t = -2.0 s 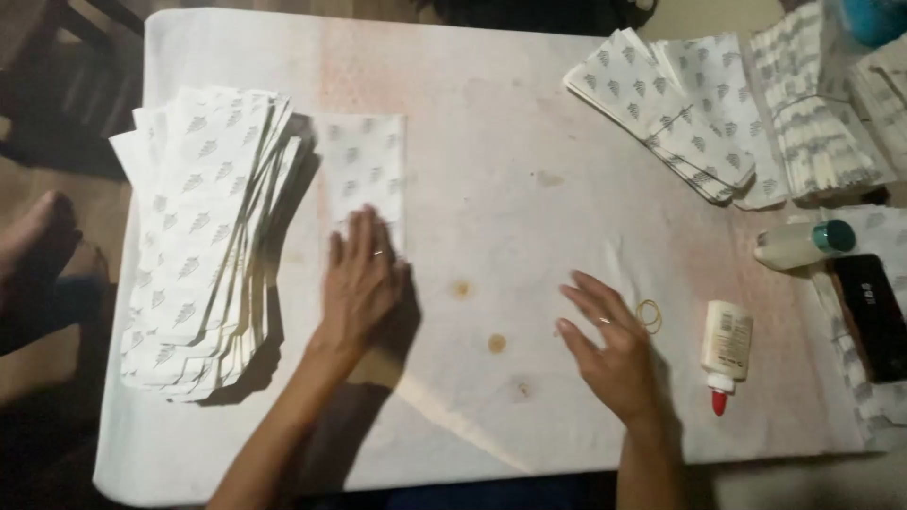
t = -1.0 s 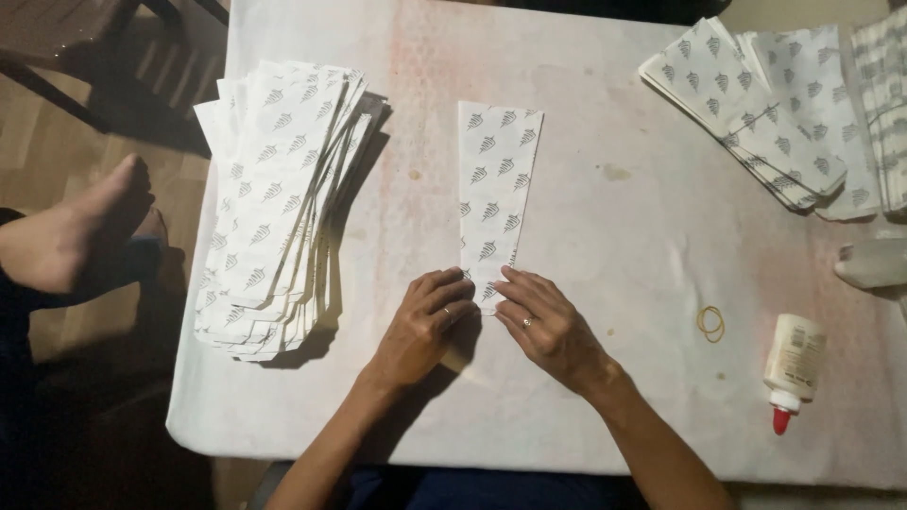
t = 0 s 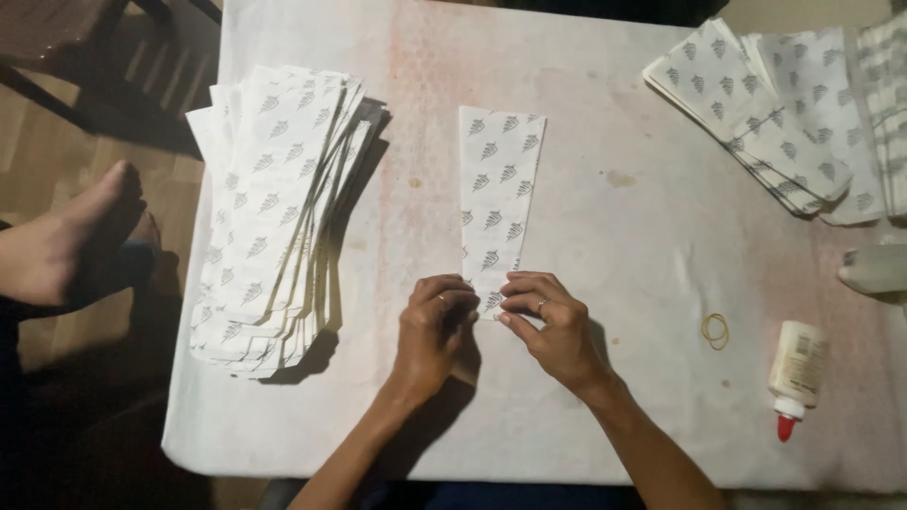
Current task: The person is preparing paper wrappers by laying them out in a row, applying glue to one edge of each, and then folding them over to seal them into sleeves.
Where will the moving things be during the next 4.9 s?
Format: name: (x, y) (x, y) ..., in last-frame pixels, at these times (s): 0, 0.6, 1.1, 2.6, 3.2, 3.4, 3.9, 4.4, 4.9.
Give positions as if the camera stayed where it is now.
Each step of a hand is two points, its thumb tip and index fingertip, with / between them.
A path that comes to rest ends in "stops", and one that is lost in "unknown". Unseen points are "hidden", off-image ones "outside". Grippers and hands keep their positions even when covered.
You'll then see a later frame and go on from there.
leaf-print paper wrapper: (497, 210) (545, 211) (658, 226) stops
leaf-print paper wrapper: hidden hidden (456, 214) (558, 223) stops
banded bundle of paper sleeves: (747, 118) (747, 118) (747, 118) (744, 110) (818, 107) (813, 109) (826, 113) stops
left hand: (473, 315)/(474, 305) (328, 243)/(310, 202) (489, 287)/(475, 246) (551, 314)/(556, 297) (552, 315)/(553, 292) (553, 314)/(554, 299) (557, 324)/(569, 302) (550, 346)/(560, 334) (554, 333)/(561, 327)
right hand: (498, 314)/(501, 306) (534, 318)/(519, 291) (646, 331)/(633, 305) (729, 177)/(809, 100) (790, 155)/(890, 91) (782, 163)/(869, 96) (668, 236)/(691, 194) (574, 344)/(575, 332) (577, 331)/(585, 336)

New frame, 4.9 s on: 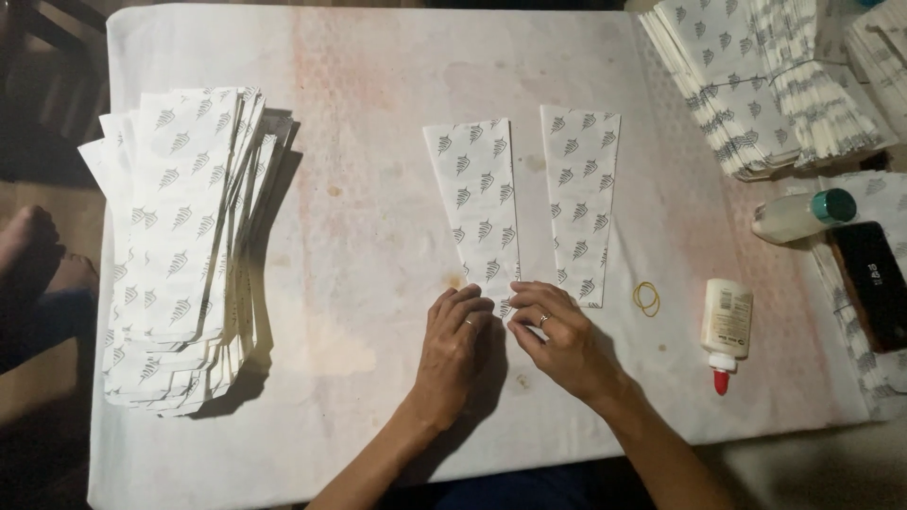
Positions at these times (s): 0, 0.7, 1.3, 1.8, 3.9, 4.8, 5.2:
leaf-print paper wrapper: (580, 203) (583, 204) (600, 212) (600, 212) (600, 212) (643, 215) (670, 241)
leaf-print paper wrapper: (480, 217) (496, 217) (522, 214) (524, 216) (570, 206) (563, 212) (593, 235)
yellow rubber band: (646, 297) (646, 297) (643, 293) hidden (760, 189) stops
glue bottle with red cap: (726, 327) (726, 327) (726, 327) (726, 327) (726, 327) (759, 344) (774, 370)
left hand: (488, 325)/(494, 319) (499, 321)/(514, 292) (525, 323)/(541, 290) (529, 311)/(542, 292) (567, 301)/(575, 279) (635, 302)/(647, 262) (666, 328)/(676, 287)
right hand: (511, 319)/(519, 324) (567, 301)/(570, 273) (645, 303)/(649, 306) (811, 176)/(805, 169) unknown

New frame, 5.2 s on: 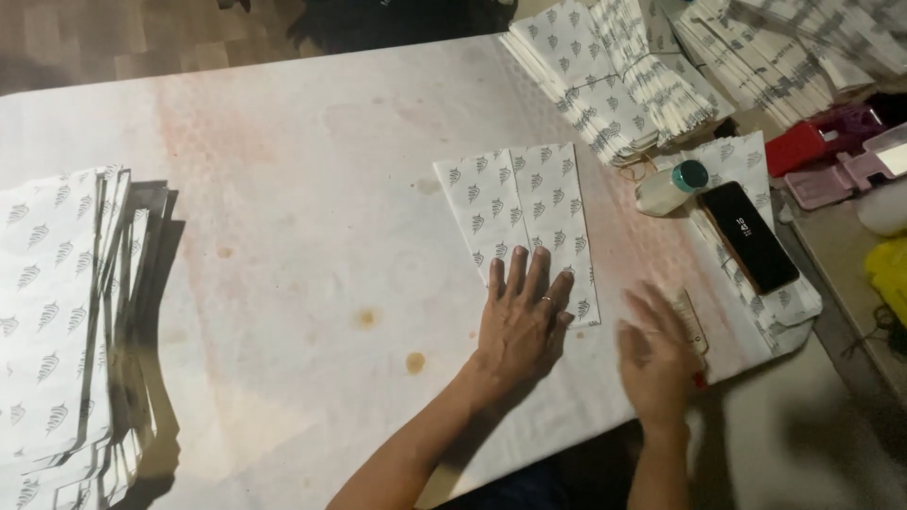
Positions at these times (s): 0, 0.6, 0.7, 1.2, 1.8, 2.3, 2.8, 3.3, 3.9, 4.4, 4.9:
leaf-print paper wrapper: hidden hidden hidden hidden (361, 267) (403, 252) (404, 253) (404, 262) (406, 264) (406, 261) (412, 260)
leaf-print paper wrapper: hidden hidden hidden hidden (274, 257) (342, 316) stops
leaf-print paper wrapper: hidden hidden hidden hidden (312, 261) (291, 271) stops
loose stack of paper wrappers: (68, 337) (68, 337) (68, 337) (44, 339) (55, 350) (80, 338) stops
left hand: (569, 314)/(570, 273) (521, 327)/(521, 279) (520, 327)/(515, 278) (62, 392)/(27, 323) (362, 327)/(332, 286) (431, 367)/(435, 346) (439, 369)/(439, 356) (436, 378)/(439, 367) (434, 369)/(438, 365) (442, 364)/(435, 362) (440, 367)/(444, 351)
right hand: (618, 330)/(625, 297) (543, 322)/(547, 279) (545, 321)/(547, 278) (519, 323)/(514, 281) (400, 388)/(378, 345) (446, 365)/(440, 347) (449, 363)/(446, 355) (460, 374)/(454, 357) (457, 370)/(459, 364) (454, 361)/(459, 361) (455, 365)/(452, 345)

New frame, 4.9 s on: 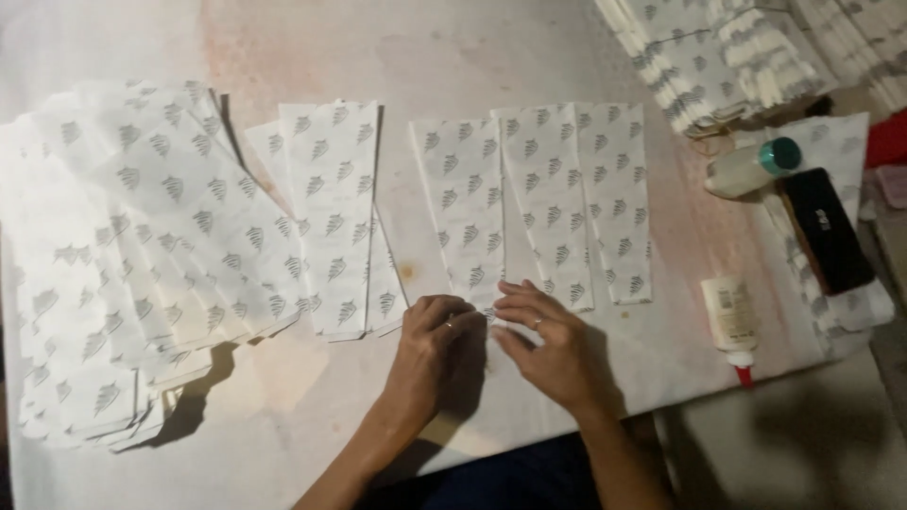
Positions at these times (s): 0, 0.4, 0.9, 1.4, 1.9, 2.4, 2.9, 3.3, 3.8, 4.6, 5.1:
leaf-print paper wrapper: (547, 204) (549, 206) (565, 208) stops
leaf-print paper wrapper: (465, 218) (487, 220) (504, 217) (499, 216) (499, 216) (499, 216) (499, 216) (499, 216) (499, 216) (499, 216) (510, 215)
leaf-print paper wrapper: (378, 269) (378, 269) (378, 269) (412, 241) (421, 223) (433, 226) (442, 228) stops
leaf-print paper wrapper: (333, 215) (333, 215) (333, 215) (364, 223) (324, 229) stops
left hand: (476, 332)/(483, 317) (494, 322)/(501, 303) (518, 317)/(526, 295) (436, 306)/(441, 273) (403, 316)/(409, 285) (444, 350)/(451, 340) (444, 352)/(450, 342) (449, 349)/(450, 339) (450, 356)/(448, 347) (449, 345)/(455, 333) (450, 358)/(463, 303)
right hand: (493, 333)/(493, 312) (561, 310)/(564, 284) (570, 309)/(577, 285) (494, 322)/(484, 297) (446, 343)/(444, 310) (481, 342)/(476, 331) (477, 351)/(471, 337) (471, 356)/(472, 339) (476, 351)/(474, 341) (480, 338)/(477, 334) (520, 325)/(521, 297)

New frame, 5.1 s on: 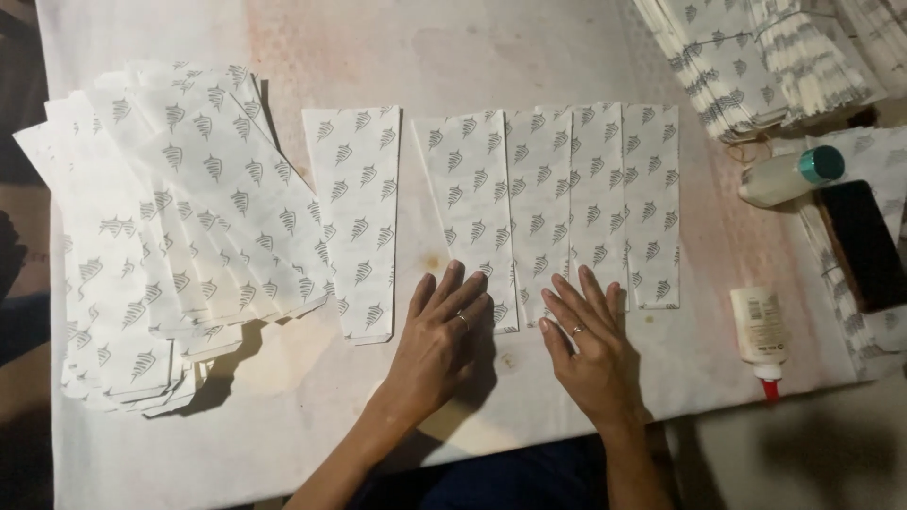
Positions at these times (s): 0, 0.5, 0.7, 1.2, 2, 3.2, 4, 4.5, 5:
leaf-print paper wrapper: (472, 217) (475, 221) (475, 221) (488, 219) stops
leaf-print paper wrapper: (359, 220) (359, 220) (356, 220) (424, 223) (426, 223) stops
leaf-print paper wrapper: hidden hidden hidden hidden hidden (325, 226) (359, 229) (351, 236) (360, 232)
left hand: (470, 351)/(487, 297) (447, 349)/(445, 293) (369, 317)/(383, 273) (454, 325)/(444, 303) (438, 336)/(438, 328) (374, 321)/(386, 290) (377, 338)/(407, 295) (372, 345)/(376, 331) (387, 351)/(386, 339)
right hand: (543, 323)/(546, 294) (527, 328)/(527, 299) (492, 334)/(488, 309) (485, 334)/(482, 303) (448, 339)/(456, 335) (455, 337)/(445, 329) (455, 336)/(443, 324) (450, 334)/(433, 319) (398, 353)/(401, 345)

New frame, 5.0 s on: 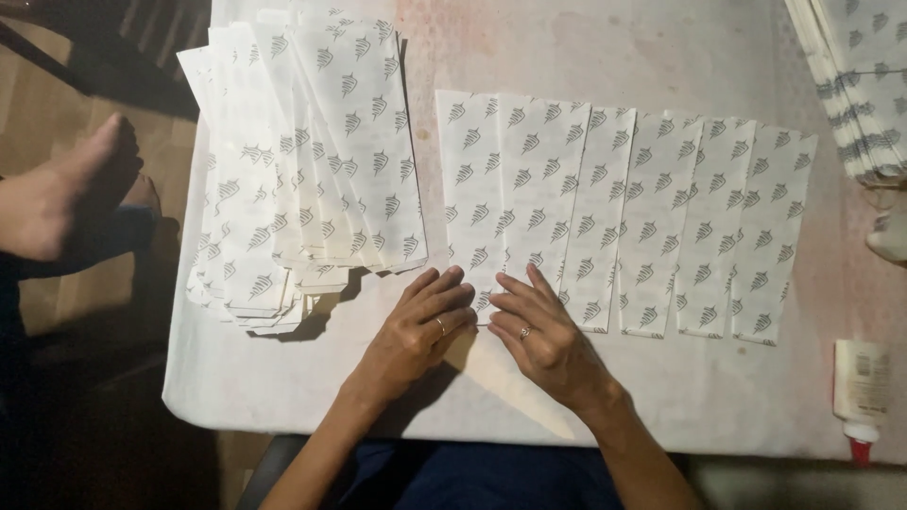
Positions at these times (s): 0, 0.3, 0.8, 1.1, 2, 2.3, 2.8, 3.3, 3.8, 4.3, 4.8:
leaf-print paper wrapper: hidden hidden hidden (370, 151) (412, 194) (411, 196) (412, 194) (415, 188) (410, 191) (407, 199) (407, 199)
leaf-print paper wrapper: hidden hidden hidden hidden (351, 141) (351, 141) (351, 141) (351, 141) (351, 141) (340, 135) (255, 87)
left hand: (473, 323)/(476, 312) (475, 314)/(475, 306) (458, 310)/(465, 293) (412, 281)/(420, 253) (432, 313)/(436, 306) (413, 315)/(416, 308) (415, 318)/(415, 309) (416, 316)/(419, 300) (388, 310)/(414, 286) (341, 211)/(303, 200) (274, 172)/(251, 139)
right hand: (487, 327)/(492, 320) (486, 318)/(494, 317) (489, 318)/(488, 313) (490, 319)/(488, 313) (488, 320)/(485, 312) (473, 321)/(461, 313) (428, 325)/(436, 316) (437, 309)/(440, 304) (444, 305)/(439, 301) (433, 317)/(433, 307) (453, 312)/(446, 303)

